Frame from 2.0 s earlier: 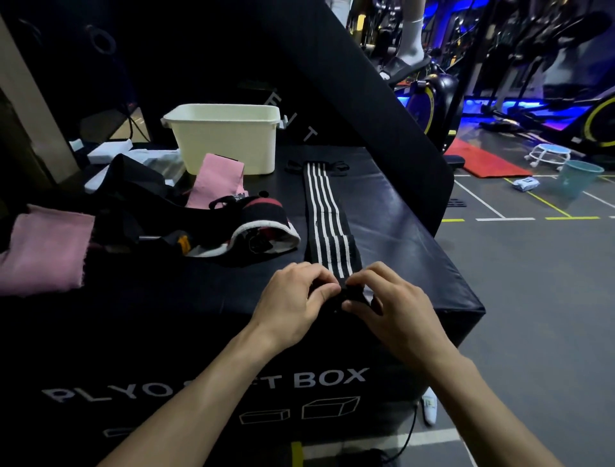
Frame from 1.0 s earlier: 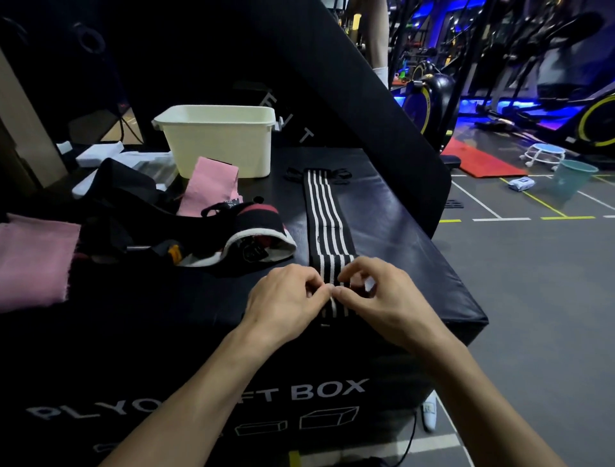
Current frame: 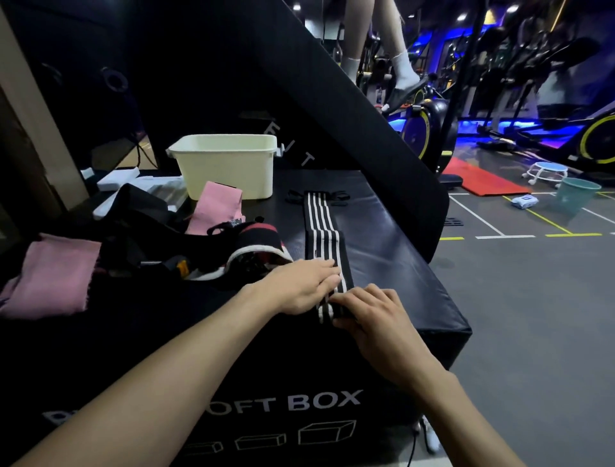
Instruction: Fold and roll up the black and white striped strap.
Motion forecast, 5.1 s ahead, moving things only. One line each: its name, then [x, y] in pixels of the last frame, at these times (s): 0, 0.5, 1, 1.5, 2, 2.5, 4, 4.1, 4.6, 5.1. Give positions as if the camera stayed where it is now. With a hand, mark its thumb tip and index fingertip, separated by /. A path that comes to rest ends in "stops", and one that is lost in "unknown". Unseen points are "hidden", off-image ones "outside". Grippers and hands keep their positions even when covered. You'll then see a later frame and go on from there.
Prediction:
black and white striped strap: [325, 252] [329, 258] [329, 258] [328, 257] [329, 260] [333, 264] [328, 247] stops
left hand: [338, 277]/[335, 280] [349, 259]/[340, 248] [344, 245]/[334, 233] [337, 230]/[340, 229] [345, 254]/[348, 253] [348, 250]/[348, 250] [343, 273]/[351, 259] stops
right hand: [333, 316]/[329, 300] [337, 312]/[331, 302] [338, 311]/[333, 302] [337, 307]/[333, 301] [339, 309]/[333, 304] [340, 305]/[338, 308] [343, 299]/[339, 309] [340, 297]/[340, 308] [329, 321]/[337, 306] [328, 318]/[328, 297]

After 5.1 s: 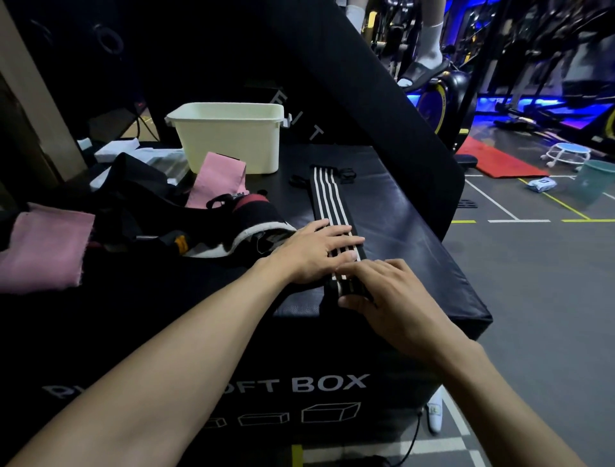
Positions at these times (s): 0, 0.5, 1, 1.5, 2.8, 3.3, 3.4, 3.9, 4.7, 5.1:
black and white striped strap: [334, 221] [336, 222] [334, 223] [335, 220] [348, 238] [347, 245] [347, 245] [348, 247] [349, 247] [347, 239]
left hand: [355, 252]/[362, 237] [353, 251]/[361, 238] [349, 247]/[360, 236] [344, 241]/[356, 234] [358, 242]/[361, 232] [358, 244]/[355, 238] [358, 244]/[354, 236] [353, 235]/[352, 229] [363, 232]/[368, 232] [366, 237]/[366, 224]
right hand: [338, 301]/[337, 278] [333, 280]/[337, 282] [335, 276]/[348, 274] [352, 305]/[338, 270] [357, 326]/[345, 278] [355, 313]/[346, 288] [352, 310]/[341, 284] [352, 294]/[340, 265] [353, 298]/[345, 265] [352, 288]/[345, 261]

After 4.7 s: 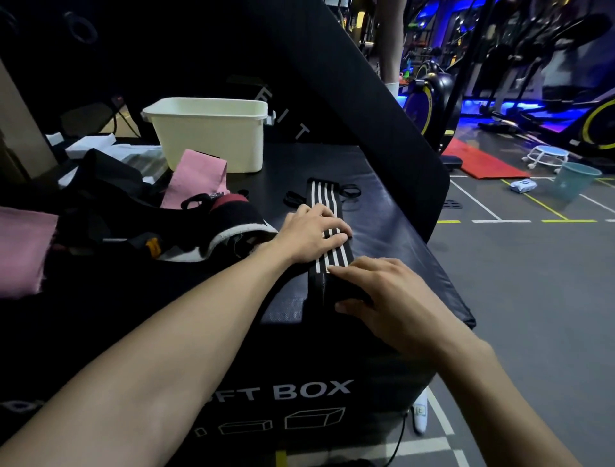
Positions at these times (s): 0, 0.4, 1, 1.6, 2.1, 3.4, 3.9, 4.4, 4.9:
black and white striped strap: [332, 249] [330, 242] [325, 239] [328, 243] [329, 253] [328, 245] [325, 262] [324, 265] [319, 265]
left hand: [346, 234]/[352, 234] [350, 239]/[350, 226] [349, 238]/[337, 231] [348, 238]/[338, 234] [345, 244]/[334, 241] [337, 212]/[337, 239] [308, 221]/[328, 255] [295, 213]/[328, 240] [296, 205]/[330, 234]
right hand: [334, 304]/[326, 269] [333, 294]/[327, 265] [331, 274]/[324, 264] [331, 298]/[322, 259] [324, 283]/[333, 282] [318, 286]/[319, 253] [306, 309]/[314, 280] [319, 259]/[317, 258] [315, 251]/[325, 254]

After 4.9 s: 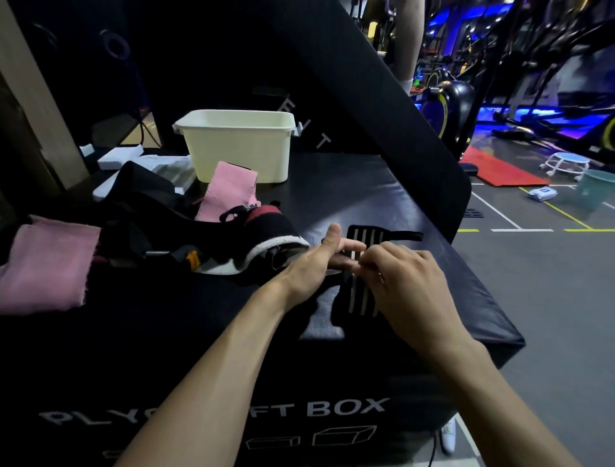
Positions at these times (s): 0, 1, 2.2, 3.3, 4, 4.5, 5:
black and white striped strap: [361, 279] [360, 283] [363, 268] [387, 275] [374, 292] [376, 293] [383, 282]
left hand: [338, 219]/[369, 247] [325, 221]/[353, 237] [352, 288]/[358, 247] [366, 271]/[370, 283] [354, 293]/[346, 291] [348, 287]/[325, 282] [321, 237]/[323, 250]
right hand: [359, 266]/[368, 269] [350, 287]/[343, 258] [359, 290]/[372, 243] [413, 268]/[374, 264] [392, 269]/[343, 275] [379, 284]/[350, 281] [368, 293]/[370, 269]

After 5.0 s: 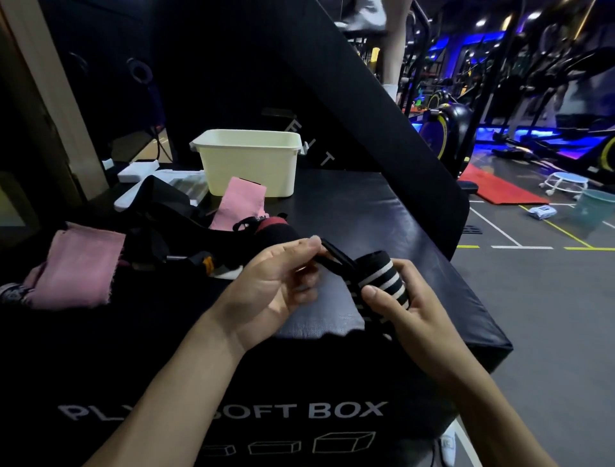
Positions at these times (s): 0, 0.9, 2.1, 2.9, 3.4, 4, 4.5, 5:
black and white striped strap: [379, 284] [361, 285] [333, 341] [320, 259] [324, 258] [362, 326] [335, 338] [342, 315]
left hand: [324, 244]/[327, 255] [332, 252]/[336, 261] [332, 305]/[335, 297] [314, 253]/[313, 234] [308, 247]/[327, 251] [354, 304]/[374, 326] [347, 310]/[351, 331] [338, 286]/[345, 307]
right hand: [365, 294]/[368, 274] [379, 257]/[341, 271] [317, 320]/[315, 319] [370, 275]/[353, 277] [411, 264]/[415, 243] [380, 270]/[385, 260] [341, 310]/[349, 304] [361, 284]/[364, 278]

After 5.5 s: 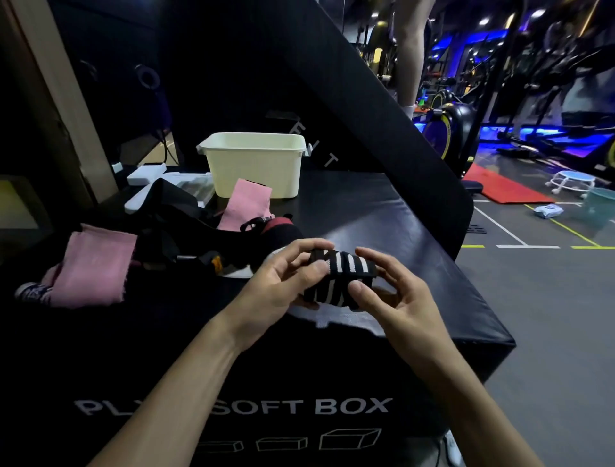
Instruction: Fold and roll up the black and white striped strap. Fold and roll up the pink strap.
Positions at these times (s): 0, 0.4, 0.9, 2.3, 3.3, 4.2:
black and white striped strap: [339, 278] [326, 264] [307, 194] [253, 190] stops
pink strap: [246, 204] [246, 204] [246, 204] [239, 212] [310, 114] [397, 167]
left hand: [325, 265]/[334, 249] [316, 254]/[316, 234] [268, 270]/[255, 215] [211, 250]/[226, 229] [261, 222]/[245, 210] [312, 251]/[290, 206]
right hand: [353, 288]/[355, 254] [346, 269]/[349, 248] [312, 182]/[321, 178] [239, 166]/[249, 177] [357, 42]/[356, 63] [431, 105]/[432, 119]

